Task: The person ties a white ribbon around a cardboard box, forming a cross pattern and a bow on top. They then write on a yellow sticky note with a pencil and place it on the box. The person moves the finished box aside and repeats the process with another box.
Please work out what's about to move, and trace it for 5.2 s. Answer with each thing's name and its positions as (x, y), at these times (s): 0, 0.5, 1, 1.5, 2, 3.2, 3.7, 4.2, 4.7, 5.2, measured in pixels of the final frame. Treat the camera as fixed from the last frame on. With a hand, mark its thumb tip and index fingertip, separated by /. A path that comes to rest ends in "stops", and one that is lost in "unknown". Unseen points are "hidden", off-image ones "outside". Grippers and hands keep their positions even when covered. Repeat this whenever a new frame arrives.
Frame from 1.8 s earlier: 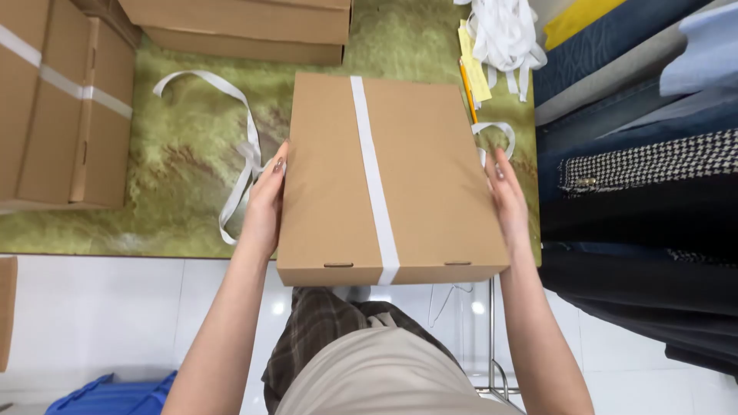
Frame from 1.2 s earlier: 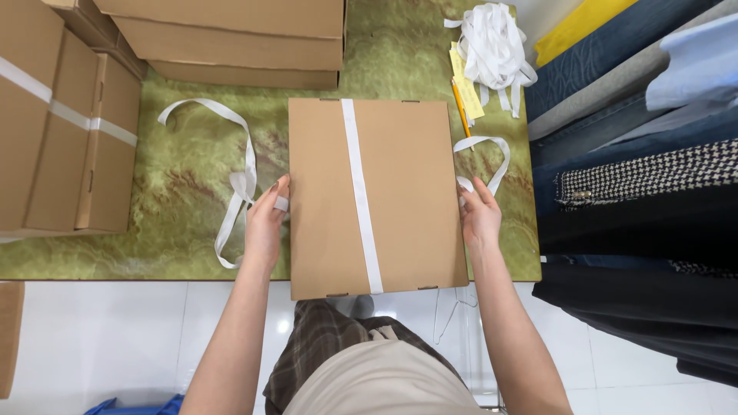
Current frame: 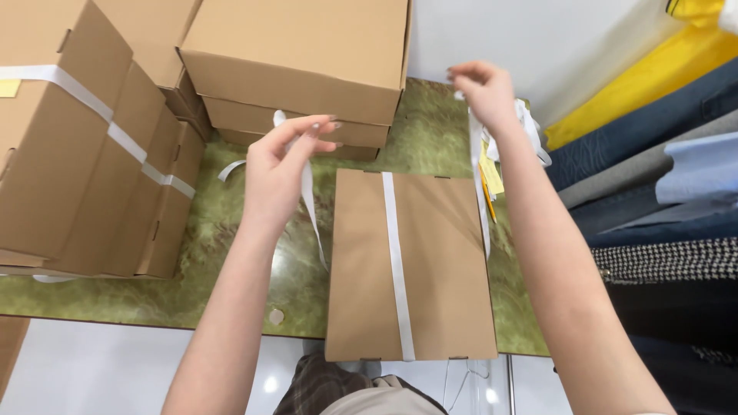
long white ribbon: (397, 265) (394, 254) (394, 225) (403, 215) (407, 245) (403, 252) (405, 248) (402, 247) (398, 253) (393, 259)
left hand: (315, 130)/(329, 120) (391, 131)/(403, 108) (392, 205)/(403, 183) (345, 225)/(348, 232) (316, 240)/(309, 230) (317, 245)/(315, 220) (396, 263)/(397, 271) (390, 248)/(392, 262) (390, 268)/(387, 278) (355, 271)/(356, 281)
right hand: (456, 82)/(448, 72) (352, 215)/(342, 182) (465, 161)/(454, 186) (607, 165)/(603, 196) (583, 176)/(571, 218) (462, 213)/(447, 234) (439, 213)/(407, 227) (404, 231)/(379, 238) (395, 235)/(378, 242) (390, 282)/(399, 277)

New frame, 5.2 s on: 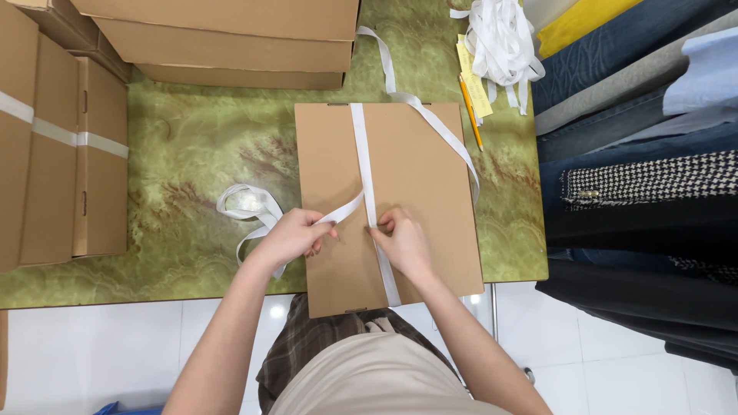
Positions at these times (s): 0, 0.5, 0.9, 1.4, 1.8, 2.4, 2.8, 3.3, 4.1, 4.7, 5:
long white ribbon: (371, 212) (374, 213) (380, 213) (393, 228) (390, 210) (389, 229) (388, 231) (388, 220) (386, 212) (383, 209) (382, 199)
left hand: (330, 229)/(333, 239) (327, 234)/(330, 241) (380, 227)/(387, 227) (396, 221)/(396, 226) (352, 221)/(359, 208) (342, 209)/(344, 203) (344, 217)/(340, 213) (338, 204)/(339, 199) (356, 191)/(351, 167) (358, 184)/(347, 156) (398, 159)/(407, 119)
right hand: (371, 233)/(381, 226) (377, 227)/(378, 226) (383, 230)/(379, 227) (409, 241)/(407, 238) (509, 206)/(508, 206) (502, 210)/(512, 191) (412, 236)/(413, 233) (498, 222)/(497, 219) (486, 169)/(494, 160) (434, 136)/(431, 137) (429, 143)/(426, 147)

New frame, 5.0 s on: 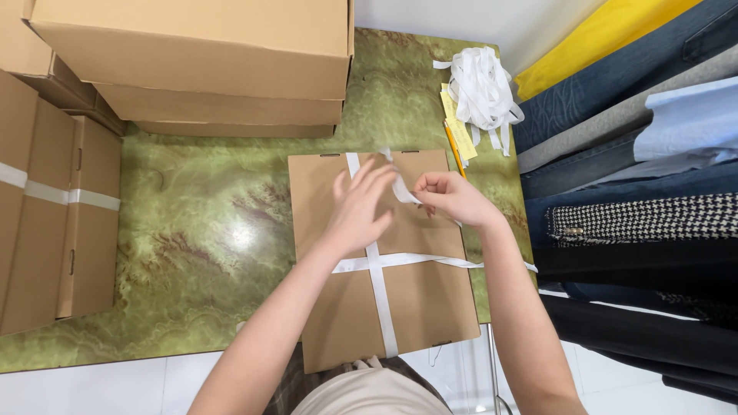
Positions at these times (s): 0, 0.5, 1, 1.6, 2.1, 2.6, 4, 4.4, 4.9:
long white ribbon: (374, 261) (380, 263) (381, 264) (383, 263) (390, 264) (386, 262) (374, 260) stops
left hand: (389, 213)/(396, 175) (368, 205)/(369, 210) (336, 210)/(331, 213) (348, 250)/(345, 227) (458, 204)/(466, 209) (417, 212)/(414, 218) (355, 224)/(350, 233) (373, 233)/(377, 241) (382, 236)/(368, 237)
right hand: (418, 199)/(415, 202) (451, 194)/(450, 187) (479, 178)/(481, 167) (481, 177)/(484, 165) (465, 205)/(460, 184) (476, 189)/(474, 172) (424, 214)/(419, 213) (440, 222)/(435, 219) (435, 223)/(430, 223)

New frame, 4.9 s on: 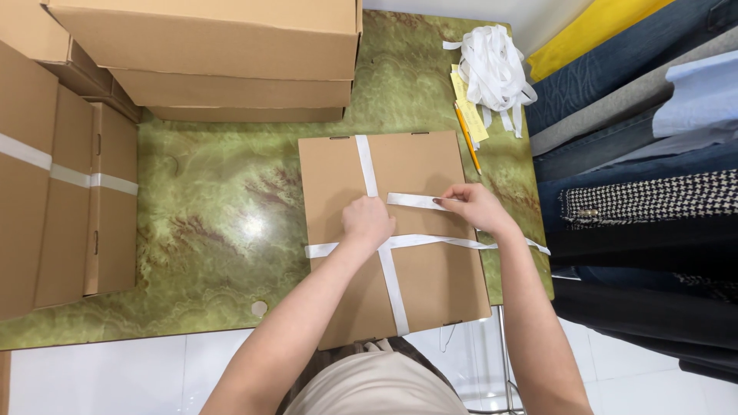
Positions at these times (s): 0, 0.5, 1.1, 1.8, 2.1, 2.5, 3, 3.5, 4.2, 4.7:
long white ribbon: (385, 243) (385, 243) (386, 239) (382, 230) (385, 225) (379, 230) (378, 226) (377, 225) stops
left hand: (389, 219)/(376, 220) (383, 218)/(376, 221) (358, 209)/(353, 202) (298, 184)/(303, 186) (216, 191)/(221, 197) (213, 199)/(220, 209) (197, 200)/(204, 207) (167, 206)/(172, 215) (130, 222)/(141, 233) (163, 223)/(149, 223)
right hand: (442, 205)/(437, 205) (411, 203)/(405, 198) (372, 193)/(372, 199) (384, 189)/(382, 180) (378, 193)/(384, 170) (355, 194)/(360, 162) (329, 169)/(332, 139) (329, 169)/(332, 138) (332, 168)/(336, 136) (364, 152)/(359, 127)

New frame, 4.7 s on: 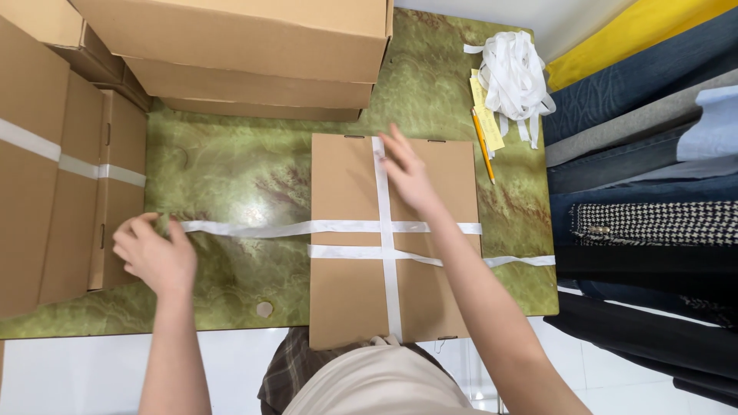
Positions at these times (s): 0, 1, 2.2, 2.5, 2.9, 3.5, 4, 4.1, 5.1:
long white ribbon: (386, 240) (389, 238) (396, 251) (389, 251) (398, 239) (397, 224) stops
left hand: (171, 222)/(157, 222) (273, 210)/(272, 221) (316, 183)/(320, 175) (324, 178)/(329, 172) (402, 131)/(411, 122) (375, 195)/(372, 180) (381, 195)/(372, 191) (381, 195)/(367, 198) (412, 182)/(411, 202)
right hand: (383, 161)/(380, 135) (522, 248)/(514, 247) (419, 122)/(425, 136) (352, 191)/(326, 166) (373, 204)/(373, 208) (427, 170)/(437, 174) (450, 138)/(451, 155) (455, 137)/(446, 152) (452, 102)/(412, 116)

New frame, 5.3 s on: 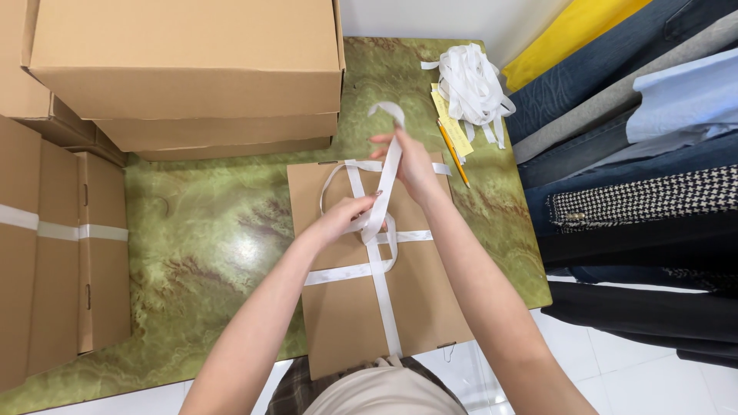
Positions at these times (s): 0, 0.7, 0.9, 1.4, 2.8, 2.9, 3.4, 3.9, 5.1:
long white ribbon: (370, 235) (372, 240) (373, 245) (374, 242) (372, 245) (372, 242) (379, 242) (384, 243) (375, 256)
left hand: (388, 197)/(387, 222) (377, 205)/(371, 235) (373, 215)/(371, 242) (373, 228)/(362, 245) (367, 239)/(354, 247) (364, 239)/(355, 246) (347, 237)/(339, 245) (271, 250)/(269, 259) (230, 208)/(224, 225)
right hand: (396, 131)/(371, 140) (385, 242)/(382, 212) (381, 232)/(374, 207) (384, 234)/(379, 235) (381, 236)/(382, 243) (395, 233)/(397, 242) (451, 229)/(456, 238) (493, 232)/(495, 233) (329, 239)/(332, 244)

